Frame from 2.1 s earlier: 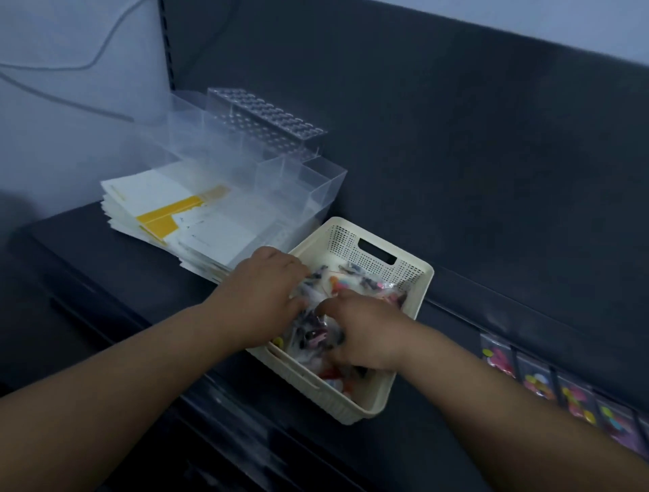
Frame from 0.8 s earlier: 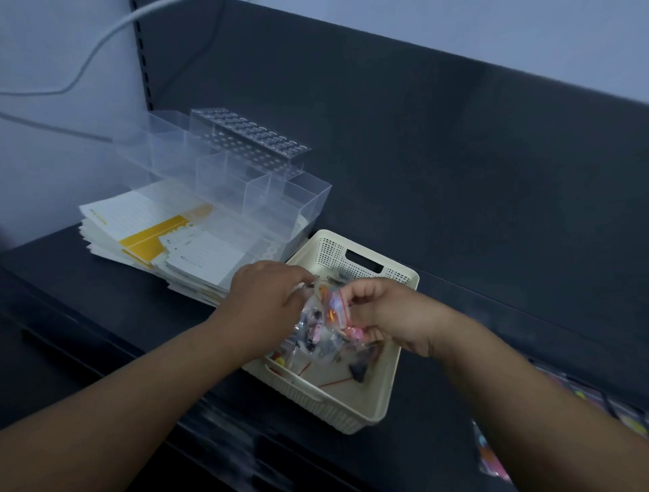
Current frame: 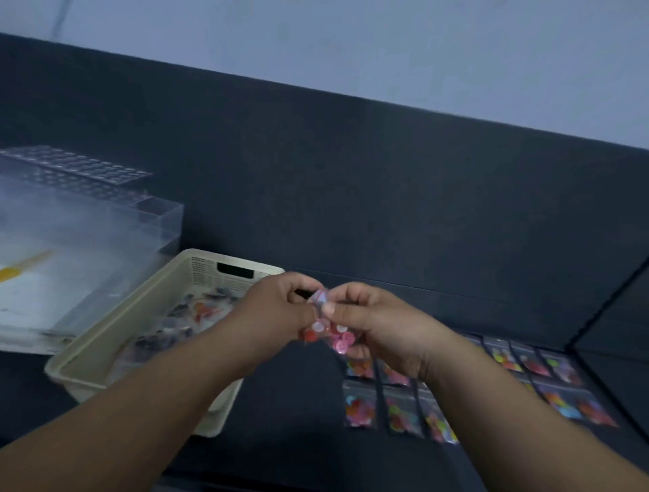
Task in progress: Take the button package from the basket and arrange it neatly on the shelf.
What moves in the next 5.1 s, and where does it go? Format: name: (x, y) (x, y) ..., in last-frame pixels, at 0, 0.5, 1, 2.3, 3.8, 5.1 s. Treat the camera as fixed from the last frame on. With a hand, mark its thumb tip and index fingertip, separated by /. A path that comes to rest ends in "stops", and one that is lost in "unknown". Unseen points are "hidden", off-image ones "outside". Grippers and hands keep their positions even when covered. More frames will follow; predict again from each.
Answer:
bag of pink and red buttons: (342, 340) (621, 408) outside outside hidden (643, 475)
bag of blue, white and orange buttons: (317, 317) (569, 374) outside outside (607, 402) (360, 472)
left hand: (323, 316)/(328, 298) (545, 351)/(532, 359) (602, 376)/(618, 389) (609, 392)/(615, 404) (599, 420)/(581, 405) (352, 466)/(342, 445)
right hand: (318, 306)/(318, 305) (538, 368)/(565, 370) (630, 406)/(629, 405) outside/(648, 433) (576, 408)/(576, 395) (373, 449)/(376, 433)

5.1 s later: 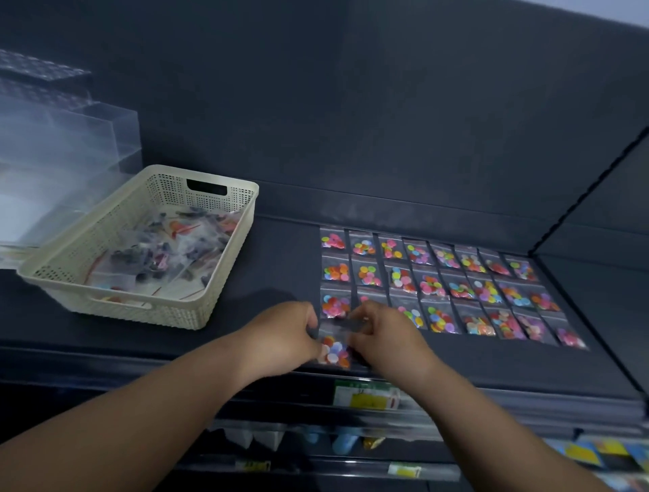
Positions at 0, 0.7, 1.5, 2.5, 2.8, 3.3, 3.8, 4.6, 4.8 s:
bag of red, yellow and pink buttons: hidden hidden hidden (94, 286) (94, 286) (94, 285) (114, 264) (240, 219) (304, 228)
bag of orange, blue and pink buttons: hidden hidden hidden (164, 232) (140, 199) (89, 198) (86, 197) (226, 186) (280, 200)
left hand: (328, 345)/(319, 331) (331, 342)/(324, 324) (141, 230)/(137, 198) (116, 219)/(125, 195) (134, 203)/(139, 176) (95, 199)/(87, 202) (94, 201)/(81, 203) (238, 188)/(231, 187) (298, 217)/(290, 203)
right hand: (347, 333)/(349, 321) (341, 341)/(335, 330) (204, 226)/(193, 200) (169, 231)/(174, 229) (148, 200)/(138, 198) (100, 286)/(79, 271) (114, 266)/(109, 264) (226, 221)/(235, 203) (294, 225)/(302, 201)

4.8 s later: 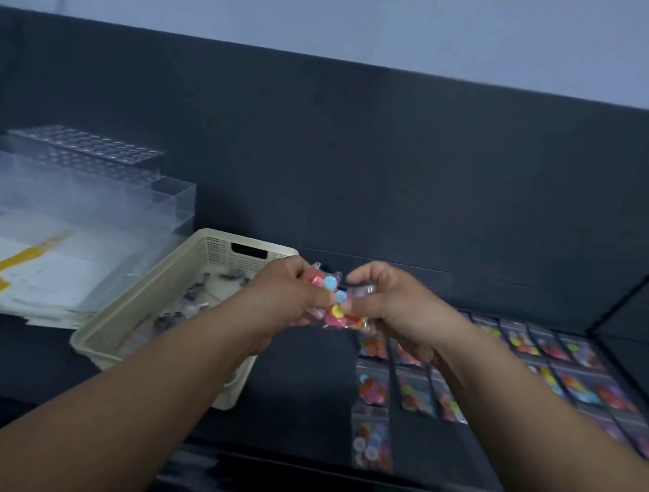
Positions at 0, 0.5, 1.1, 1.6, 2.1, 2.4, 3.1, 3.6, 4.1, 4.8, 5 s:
bag of red, yellow and pink buttons: (345, 311) (466, 358) (462, 365) (420, 447) (423, 456) (426, 460) stops
bag of orange, blue and pink buttons: (321, 281) (439, 358) (425, 383) (381, 394) (403, 399) (441, 391) (500, 405) (497, 402) (483, 466) stops
left hand: (340, 300)/(331, 284) (450, 362)/(447, 348) (432, 377)/(427, 367) (380, 385)/(381, 371) (405, 391)/(397, 378) (437, 390)/(423, 376) (496, 419)/(486, 417) (493, 413)/(483, 408) (443, 443)/(438, 433) (439, 449)/(434, 431) (424, 419)/(415, 404)
right hand: (335, 309)/(343, 283) (456, 350)/(461, 330) (470, 367)/(479, 374) (426, 436)/(437, 443) (438, 450)/(450, 448) (455, 383)/(431, 395) (499, 387)/(512, 389) (503, 422)/(506, 402) (484, 446)/(489, 444) (468, 461)/(463, 450) (452, 414)/(441, 394)

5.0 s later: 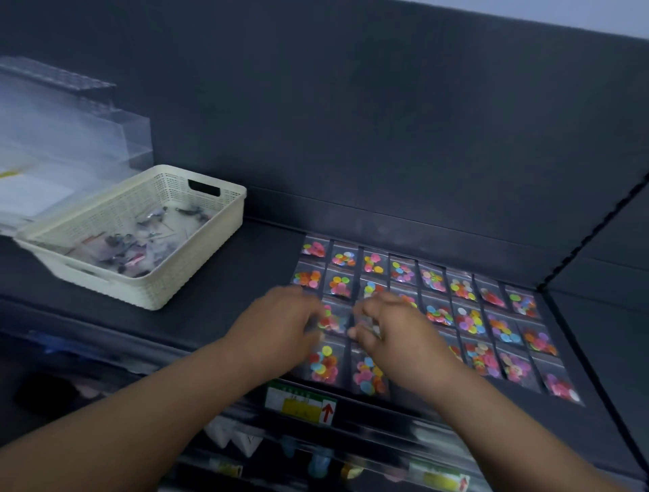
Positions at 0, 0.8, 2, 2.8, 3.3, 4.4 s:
bag of pink and green buttons: hidden hidden (210, 242) (200, 201) (227, 190) (294, 220)
bag of blue and red buttons: hidden hidden hidden hidden (177, 217) (236, 197)
left hand: (323, 328)/(322, 318) (117, 209)/(123, 191) (125, 208)/(135, 190) (173, 192)/(173, 189) (179, 224)/(183, 220) (266, 225)/(262, 207)
right hand: (351, 327)/(349, 313) (162, 230)/(168, 212) (171, 227)/(169, 219) (174, 180)/(174, 172) (207, 178)/(202, 174) (273, 213)/(277, 208)

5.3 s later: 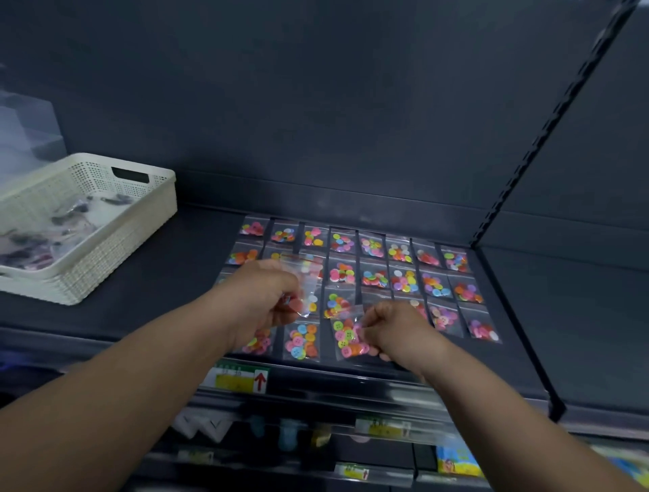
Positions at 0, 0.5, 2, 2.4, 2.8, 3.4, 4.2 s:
bag of pink and green buttons: (350, 334) (342, 346) (344, 348) (344, 348) (344, 348) hidden hidden
bag of blue and red buttons: (301, 287) (318, 290) (390, 353) (384, 354) (382, 360) hidden hidden
left hand: (298, 289)/(307, 281) (313, 297)/(319, 289) (350, 338)/(343, 341) (352, 341)/(357, 332) (303, 289)/(309, 265) (45, 205)/(55, 178) (52, 219)/(59, 203)
right hand: (364, 334)/(360, 334) (360, 340)/(358, 343) (396, 335)/(393, 322) (381, 352)/(377, 347) (338, 297)/(331, 261) (89, 203)/(87, 174) (85, 197)/(76, 184)

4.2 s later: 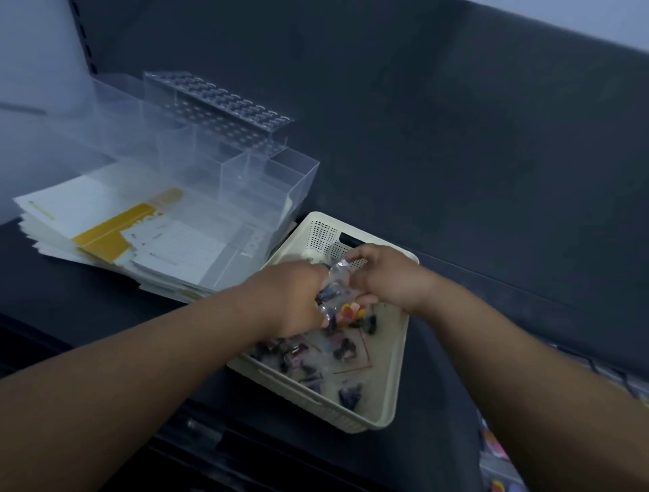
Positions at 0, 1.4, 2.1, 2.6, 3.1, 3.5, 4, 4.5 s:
bag of orange and yellow buttons: (349, 307) (291, 250) (289, 251) (290, 253) (288, 251) (289, 249) (331, 257) (572, 346)
bag of multicolored buttons: hidden hidden (249, 339) (249, 339) (249, 339) (276, 317) (369, 282) (627, 362)
left hand: (327, 313)/(324, 288) (288, 248)/(283, 250) (289, 248)/(280, 251) (286, 251)/(275, 253) (283, 251)/(272, 254) (286, 248)/(281, 250) (332, 244)/(332, 250) (599, 375)/(582, 363)
right hand: (348, 284)/(340, 267) (344, 305)/(316, 295) (323, 319)/(296, 294) (322, 310)/(298, 275) (279, 343)/(260, 299) (273, 323)/(273, 327) (367, 271)/(371, 272) (575, 380)/(603, 367)

